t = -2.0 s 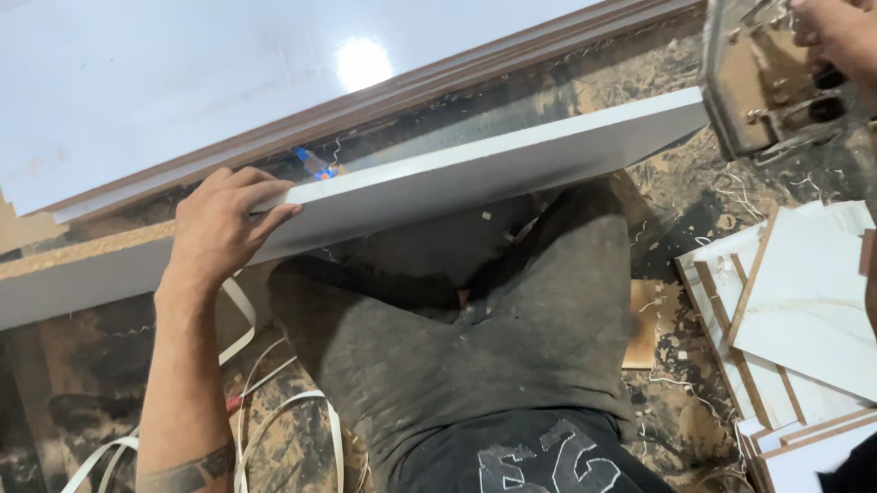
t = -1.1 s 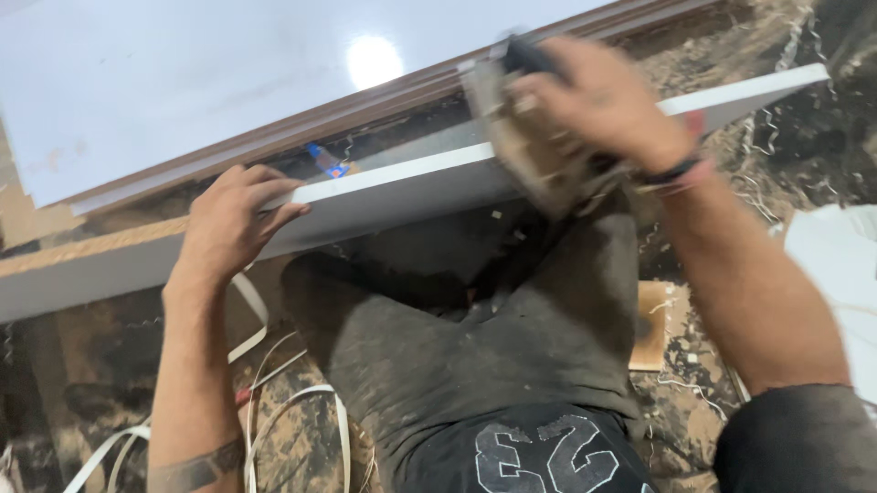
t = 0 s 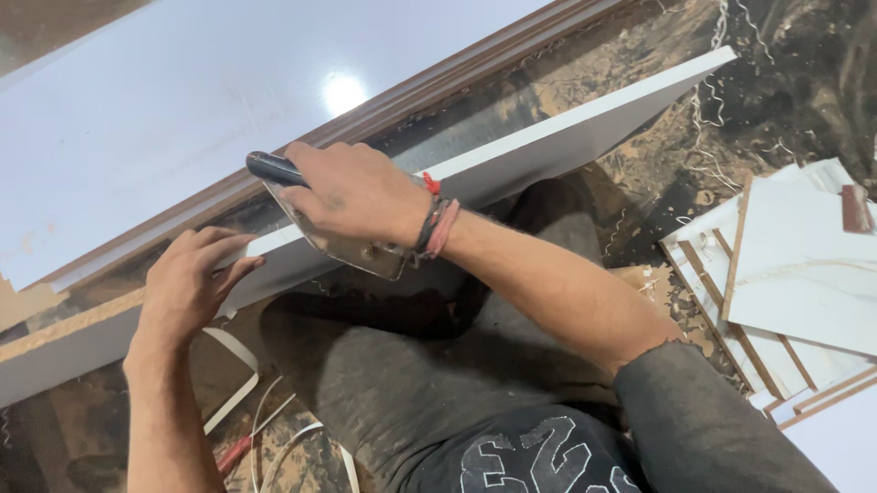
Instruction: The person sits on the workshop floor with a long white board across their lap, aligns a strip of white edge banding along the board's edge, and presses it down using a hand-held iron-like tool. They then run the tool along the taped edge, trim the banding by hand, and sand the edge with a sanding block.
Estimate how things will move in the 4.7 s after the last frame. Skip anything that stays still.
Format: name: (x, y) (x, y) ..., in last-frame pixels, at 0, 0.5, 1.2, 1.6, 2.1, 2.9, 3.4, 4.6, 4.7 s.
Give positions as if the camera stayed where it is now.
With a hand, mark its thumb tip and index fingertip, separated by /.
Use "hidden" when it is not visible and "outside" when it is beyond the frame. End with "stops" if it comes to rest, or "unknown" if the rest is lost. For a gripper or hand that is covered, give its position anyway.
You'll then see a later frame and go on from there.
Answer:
long white board: (295, 260) (356, 232) (361, 239) (359, 235) (314, 254) (277, 271) (361, 234) (377, 225) (377, 225)
metal iron with black handle: (329, 219) (718, 66) (631, 297) stops
white edge banding strip: (271, 241) (285, 241) (260, 246) (270, 248) (283, 248) (273, 250) (283, 252) (292, 239) (292, 239)
left hand: (260, 261)/(248, 240) (252, 268)/(244, 245) (227, 276)/(222, 260) (241, 274)/(228, 255) (263, 268)/(251, 250) (264, 267)/(256, 250) (255, 276)/(245, 256) stops
right hand: (298, 191)/(312, 172) (723, 2)/(721, 18) (623, 280)/(627, 281) (666, 58)/(673, 71) (297, 214)/(298, 164) (298, 264)/(259, 205) (655, 46)/(642, 26) (724, 57)/(728, 65) (728, 55)/(727, 65)

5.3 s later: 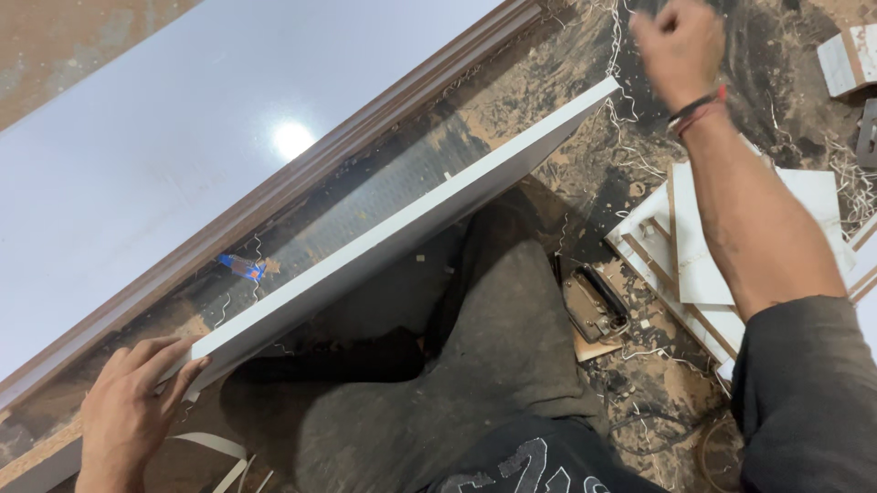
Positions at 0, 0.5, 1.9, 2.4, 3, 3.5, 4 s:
long white board: (315, 294) (308, 299) (226, 353) (238, 349) (272, 331) (307, 313) (465, 211)
white edge banding strip: (233, 326) (234, 330) (216, 337) (219, 337) (144, 376) (221, 353) (362, 265)
left hand: (202, 363)/(190, 343) (204, 362)/(193, 342) (215, 354)/(200, 340) (160, 391)/(157, 375) outside outside (454, 216)/(455, 195)
right hand: (622, 32)/(633, 48) (493, 106)/(490, 92) (249, 325)/(174, 304) (435, 216)/(408, 176) (515, 187)/(501, 155) (526, 174)/(518, 149) (613, 173)/(623, 179)

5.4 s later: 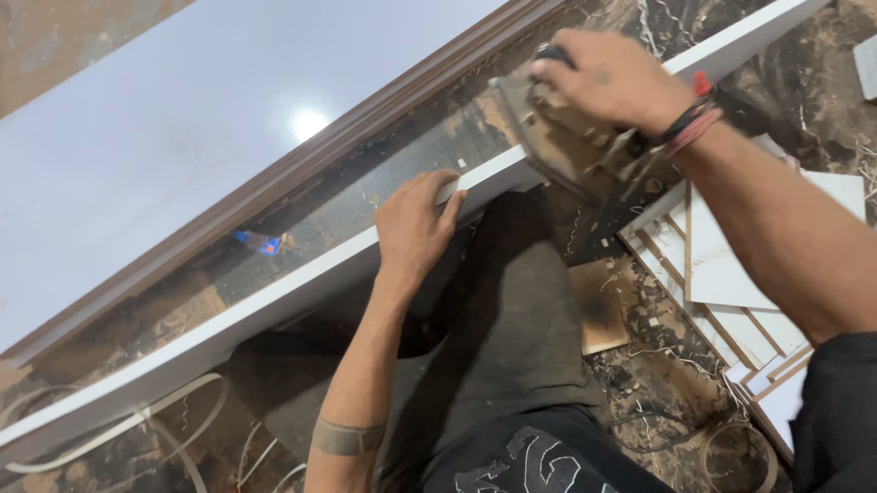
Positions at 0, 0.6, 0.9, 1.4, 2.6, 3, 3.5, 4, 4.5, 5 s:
long white board: (480, 192) (428, 216) (438, 213) (390, 241) (367, 260) (323, 287) (384, 248) (394, 239) (381, 258) (395, 233)
metal iron with black handle: (569, 126) (514, 140) (676, 84) (420, 196) (565, 112) (325, 260) (444, 185) (591, 109) (286, 288) (533, 139)
white edge banding strip: (363, 242) (304, 275) (307, 275) (263, 296) (272, 293) (268, 294) (272, 293) (276, 293) (251, 303) (267, 293)
left hand: (461, 193)/(452, 177) (411, 220)/(394, 214) (408, 220)/(394, 213) (374, 242)/(362, 230) (258, 306)/(244, 298) (257, 308)/(244, 299) (251, 311)/(239, 300) (252, 311)/(238, 301) (251, 314)/(238, 302) (244, 315)/(232, 302)
right hand: (540, 65)/(564, 67) (508, 93)/(516, 96) outside/(682, 34) (415, 137)/(434, 136) (582, 34)/(583, 45) (307, 216)/(319, 202) (459, 132)/(460, 119) (609, 37)/(620, 52) (243, 249)/(261, 230) (546, 73)/(550, 85)

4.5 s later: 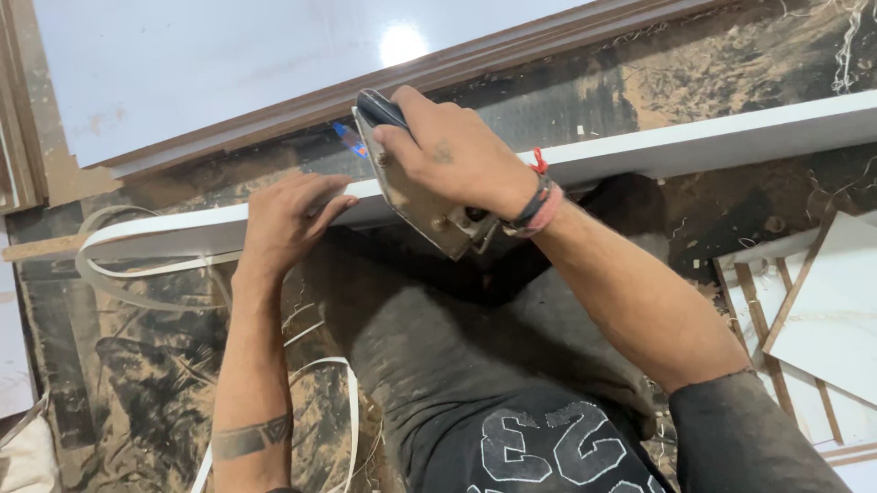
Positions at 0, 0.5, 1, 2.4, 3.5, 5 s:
long white board: (493, 192) (515, 172) (525, 176) (515, 175) (511, 179) (557, 161)
metal iron with black handle: (422, 181) (765, 111) (772, 272) (687, 308) stops
white edge banding strip: (356, 189) (372, 186) (342, 190) (353, 191) (368, 189) (397, 180)
left hand: (353, 200)/(344, 183) (346, 198)/(338, 182) (309, 204)/(299, 191) (346, 199)/(336, 185) (336, 201)/(327, 185) (387, 192)/(372, 179)
right hand: (389, 127)/(404, 117) (775, 47)/(766, 64) (769, 252)/(766, 261) (342, 160)/(347, 128) (526, 161)/(507, 130) (824, 207)/(834, 198)

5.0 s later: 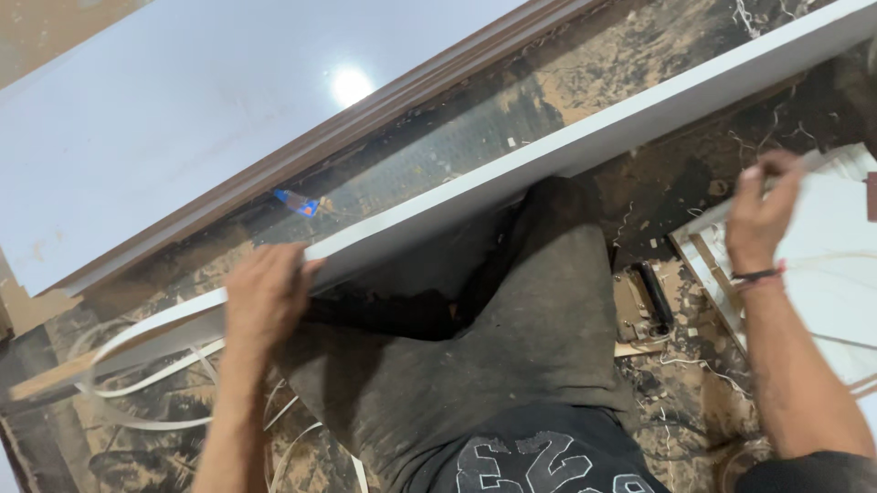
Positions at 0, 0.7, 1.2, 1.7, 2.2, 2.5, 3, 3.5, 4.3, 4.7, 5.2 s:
long white board: (480, 192) (619, 147) (592, 155) (522, 184) (475, 202) (476, 202) (472, 207) (393, 255) (395, 268) stops
metal iron with black handle: (644, 301) (657, 293) (681, 130) (408, 218) (348, 239) (552, 134) (413, 207) (210, 314) (163, 342) (150, 349) (151, 352)
white edge banding strip: (329, 246) (441, 210) (440, 194) (384, 217) (292, 261) (302, 254) (299, 257) (177, 319) (187, 299) (177, 307) (185, 308)
left hand: (320, 261)/(304, 252) (439, 221)/(422, 209) (434, 204)/(417, 195) (385, 226)/(368, 220) (295, 263)/(276, 256) (294, 266)/(279, 256) (291, 264)/(275, 256) (216, 297)/(203, 285) (216, 271)/(227, 271) (199, 270)/(207, 271) (202, 280)/(214, 275)
right hand: (749, 174)/(756, 163) (657, 254)/(656, 255) (703, 28)/(692, 42) (412, 125)/(440, 134) (353, 157)/(368, 160) (584, 44)/(582, 51) (455, 111)/(453, 111) (204, 237)/(225, 228) (159, 248)/(183, 241) (154, 243)/(179, 239) (158, 249)/(184, 242)

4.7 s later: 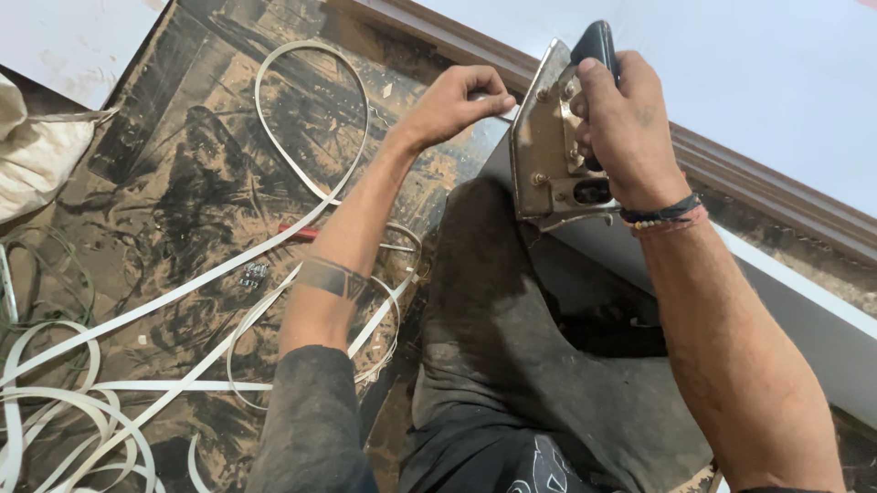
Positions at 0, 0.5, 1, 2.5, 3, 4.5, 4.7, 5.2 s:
long white board: (747, 288) (747, 288) (747, 288) (782, 283) (863, 328) (698, 285) (657, 276) (629, 266)
metal iron with black handle: (565, 137) (564, 141) (569, 141) (782, 266) (641, 193) (674, 469) stops
white edge banding strip: (510, 114) (504, 119) (733, 244) (638, 187) (741, 254) (611, 224) (579, 223) (599, 238)
left hand: (516, 103)/(504, 107) (489, 108)/(490, 112) (456, 136)/(469, 110) (493, 128)/(499, 106) (475, 128)/(481, 107) (610, 213)/(619, 155) (522, 106)/(518, 86) (706, 214)/(695, 158)
right hand: (588, 64)/(585, 79) (583, 71)/(581, 85) (580, 69)/(579, 81) (784, 217)/(768, 222) (635, 123)/(624, 134) (876, 309)/(847, 310) (846, 319)/(814, 322) (839, 313)/(796, 320)

